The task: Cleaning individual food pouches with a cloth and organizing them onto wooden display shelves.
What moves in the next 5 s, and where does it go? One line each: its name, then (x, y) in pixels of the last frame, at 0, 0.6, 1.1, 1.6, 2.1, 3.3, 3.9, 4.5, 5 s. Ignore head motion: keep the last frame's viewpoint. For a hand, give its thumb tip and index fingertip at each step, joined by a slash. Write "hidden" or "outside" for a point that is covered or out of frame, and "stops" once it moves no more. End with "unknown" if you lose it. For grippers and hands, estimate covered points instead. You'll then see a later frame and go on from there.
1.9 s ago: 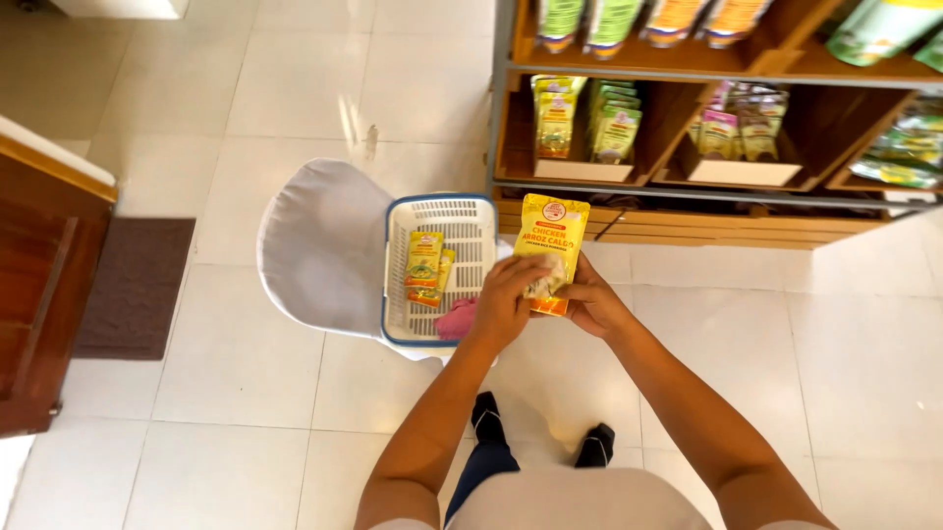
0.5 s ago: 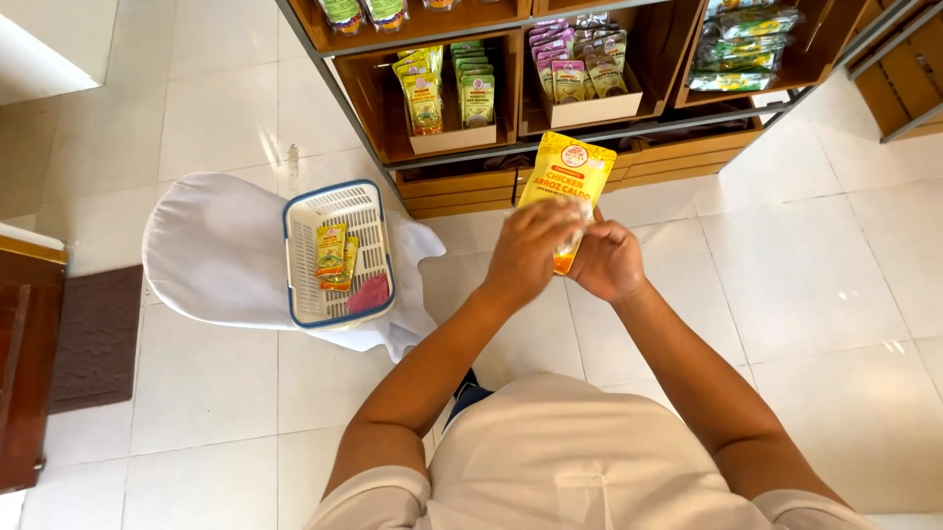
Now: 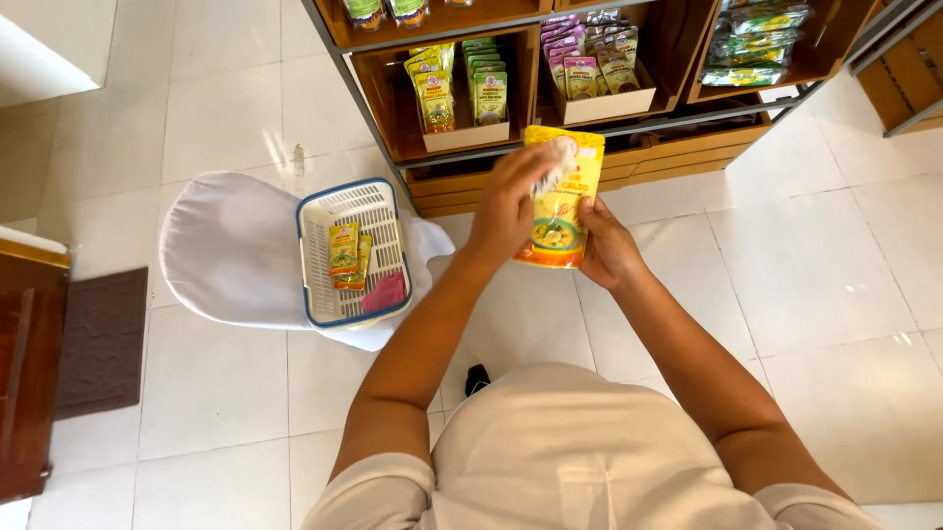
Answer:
yellow chicken arroz caldo pouch: (560, 200) (541, 193) (517, 214) (547, 153) (495, 130) (431, 81) (436, 78) (448, 113) (447, 114)
cream patterned cleaning cloth: (556, 165) (552, 214) (496, 194) (487, 204) (471, 156) (416, 111) (423, 115) (452, 136) (377, 248)
left hand: (521, 186)/(561, 158) (529, 237)/(549, 201) (479, 214)/(496, 180) (484, 221)/(487, 185) (468, 166)/(473, 143) (442, 109)/(431, 101) (437, 110)/(434, 105) (446, 145)/(448, 125) (376, 250)/(365, 252)
right hand: (589, 199)/(573, 185) (570, 188)/(547, 179) (551, 194)/(504, 201) (553, 162)/(548, 162) (512, 133)/(511, 133) (449, 92)/(446, 80) (451, 101)/(456, 81) (466, 126)/(458, 114) (400, 229)/(395, 227)

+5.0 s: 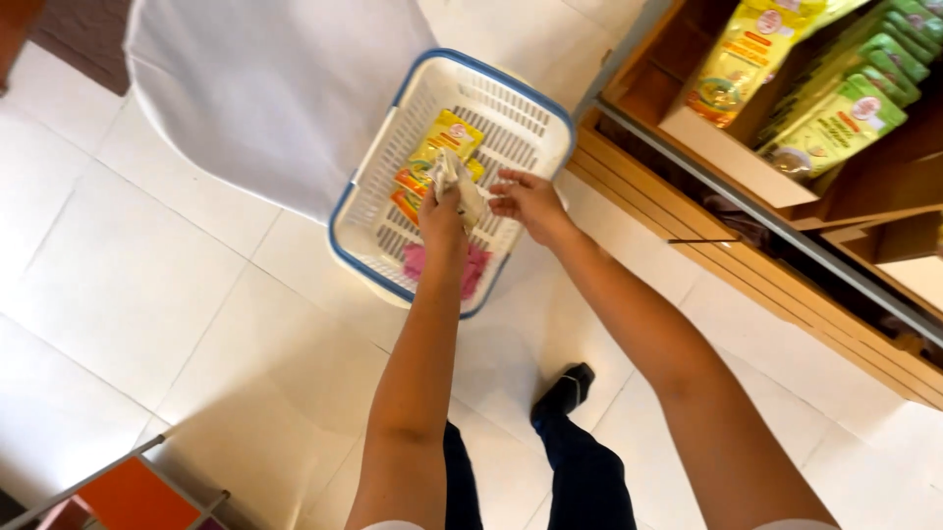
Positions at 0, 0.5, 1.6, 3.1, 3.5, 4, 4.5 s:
yellow chicken arroz caldo pouch: (435, 159) (453, 151) (485, 353) outside outside outside outside
cream patterned cleaning cloth: (457, 183) (404, 193) (480, 411) outside outside (609, 507) outside
left hand: (452, 188)/(439, 173) (397, 204)/(389, 181) (444, 404)/(488, 435) outside outside outside/(607, 456) outside
right hand: (507, 184)/(504, 171) (456, 181)/(465, 183) (574, 372)/(553, 335) outside outside outside outside

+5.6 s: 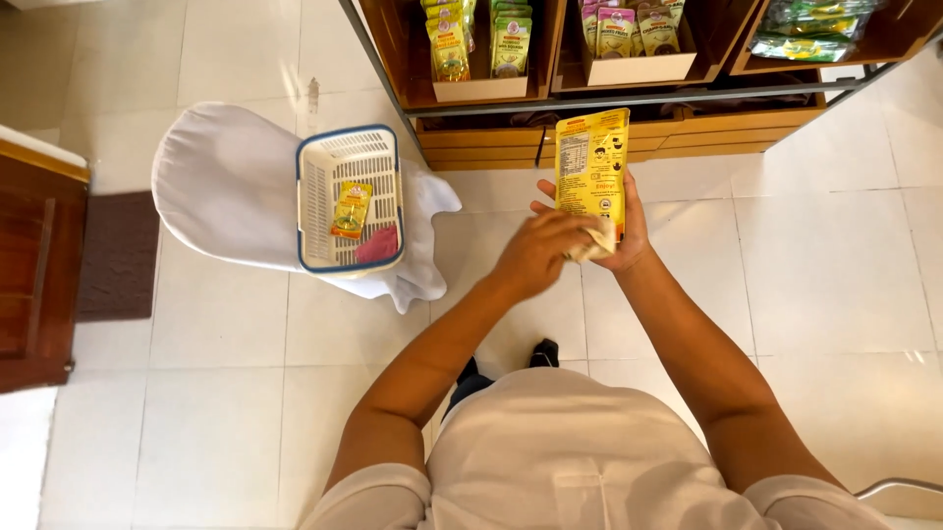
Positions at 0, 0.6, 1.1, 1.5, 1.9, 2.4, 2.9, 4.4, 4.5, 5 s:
yellow chicken arroz caldo pouch: (591, 177) (563, 166) (504, 141) (480, 104) (460, 34) (442, 26) (445, 1) (438, 49) stops
cream patterned cleaning cloth: (592, 238) (534, 229) (450, 184) (434, 130) (432, 66) (427, 49) (422, 35) (340, 176) (338, 191) (351, 222)
left hand: (562, 237)/(591, 233) (532, 237)/(525, 218) (445, 188)/(439, 172) (431, 137)/(425, 105) (435, 82)/(440, 61) (429, 55)/(430, 56) (442, 25)/(433, 22) (332, 163)/(334, 169) (331, 181)/(334, 187) (354, 215)/(350, 227)
right hand: (628, 160)/(560, 166) (569, 163)/(569, 153) (514, 156)/(517, 146) (495, 109)/(498, 104) (478, 41)/(481, 40) (457, 33)/(457, 31) (461, 27)/(459, 15) (380, 178)/(385, 169) (381, 189)/(386, 179) (381, 192)/(388, 182)

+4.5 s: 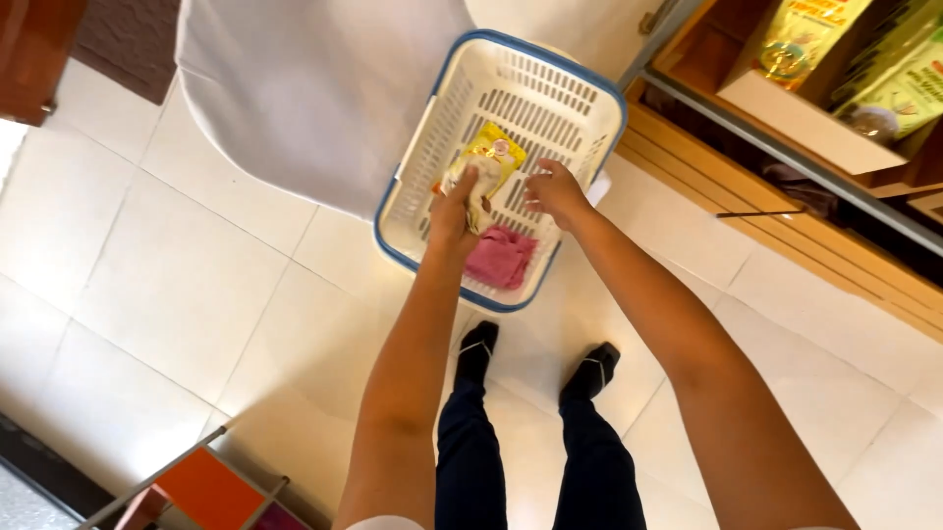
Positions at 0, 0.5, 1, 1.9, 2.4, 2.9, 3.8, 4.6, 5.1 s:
yellow chicken arroz caldo pouch: (491, 159) (486, 165) (487, 171) (538, 488) outside outside outside outside outside
cream patterned cleaning cloth: (473, 185) (460, 193) (471, 217) (502, 319) outside outside outside outside outside
left hand: (472, 167)/(470, 171) (469, 191)/(455, 197) (476, 211)/(469, 215) (487, 338)/(518, 289) outside outside outside outside outside
right hand: (528, 181)/(542, 161) (522, 168)/(539, 154) (512, 174)/(513, 172) (601, 421)/(606, 365) outside/(731, 520) outside outside outside outside

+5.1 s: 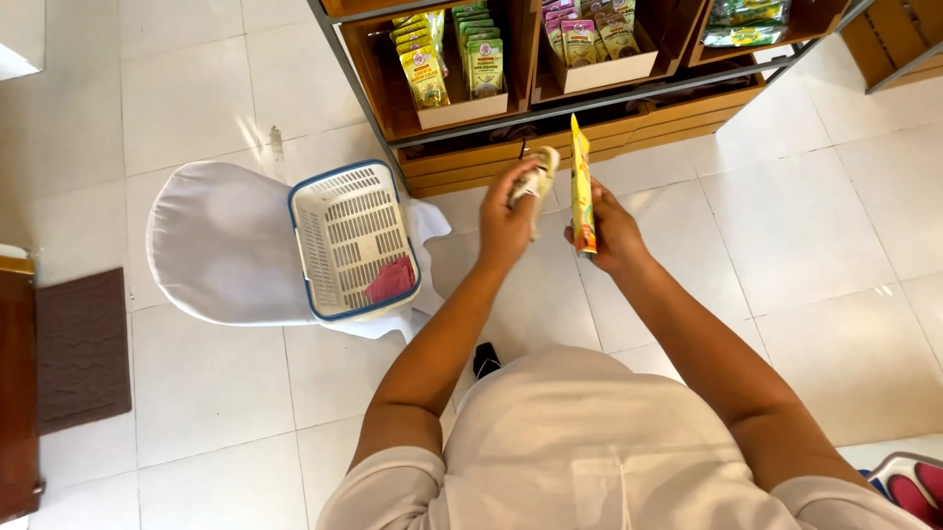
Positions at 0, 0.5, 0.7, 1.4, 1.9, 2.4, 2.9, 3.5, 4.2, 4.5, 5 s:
yellow chicken arroz caldo pouch: (582, 187) (575, 198) (570, 195) (560, 127) (499, 110) (448, 61) (425, 52) (437, 62) stops
cream patterned cleaning cloth: (536, 180) (552, 148) (554, 180) (530, 180) (484, 140) (425, 74) (441, 93) (445, 99) (448, 92) (433, 79) (444, 111)
left hand: (532, 198)/(540, 165) (533, 170)/(560, 138) (533, 204)/(561, 173) (532, 180)/(534, 154) (484, 124)/(477, 117) (432, 85)/(435, 71) (436, 81)/(431, 75) (434, 85)/(424, 66) (427, 69)/(427, 61) (418, 69)/(417, 62) (425, 106)/(421, 104)
right hand: (601, 185)/(584, 188) (594, 186)/(550, 192) (597, 183)/(558, 185) (579, 124)/(580, 121) (514, 106)/(514, 101) (460, 60)/(461, 57) (442, 37)/(439, 27) (449, 53)/(445, 35) (449, 53)/(442, 40) (468, 79)/(463, 55) (463, 102)/(470, 75)

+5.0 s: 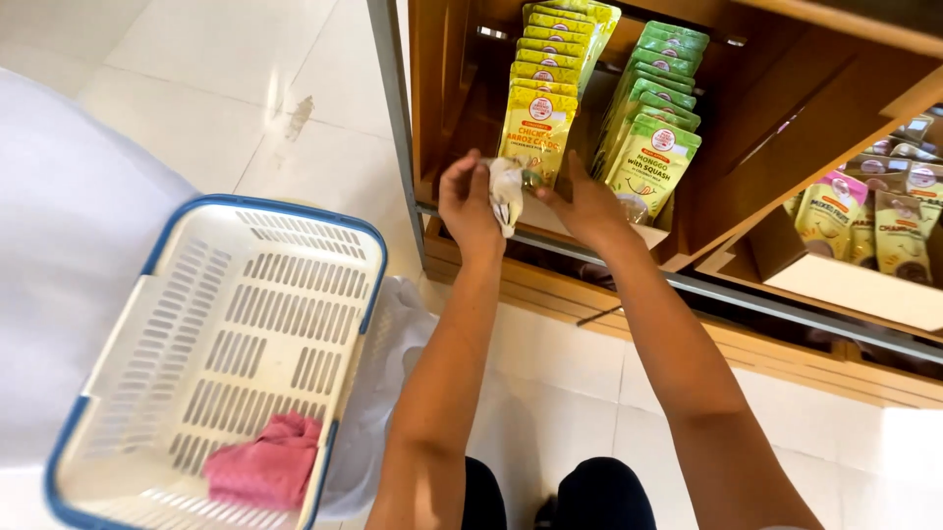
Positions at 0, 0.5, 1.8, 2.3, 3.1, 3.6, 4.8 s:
cream patterned cleaning cloth: (505, 191) (516, 317) outside hidden outside outside outside
left hand: (479, 168)/(475, 163) (487, 262)/(491, 255) outside unknown
right hand: (542, 191)/(573, 158) (546, 283)/(515, 294) outside/(755, 496) unknown

